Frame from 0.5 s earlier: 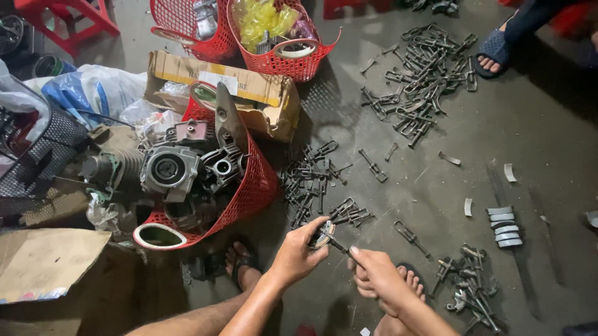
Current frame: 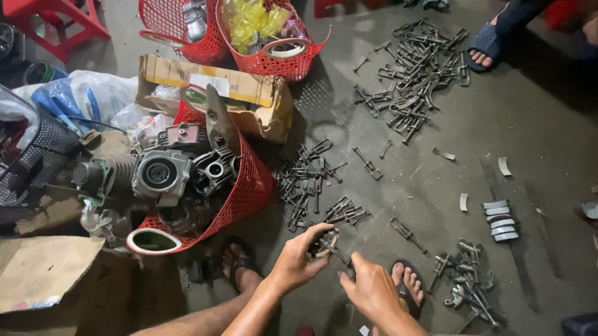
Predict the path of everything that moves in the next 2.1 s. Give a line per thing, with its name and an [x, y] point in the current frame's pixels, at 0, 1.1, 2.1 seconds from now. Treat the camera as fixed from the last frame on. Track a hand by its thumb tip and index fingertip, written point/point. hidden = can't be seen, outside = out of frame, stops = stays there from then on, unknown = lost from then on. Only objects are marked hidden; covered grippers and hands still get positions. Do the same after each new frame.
left hand: [327, 257]/[329, 227] [330, 265]/[337, 230] [334, 271]/[326, 212]
right hand: [341, 273]/[355, 264] [342, 284]/[358, 272] [351, 267]/[359, 261]

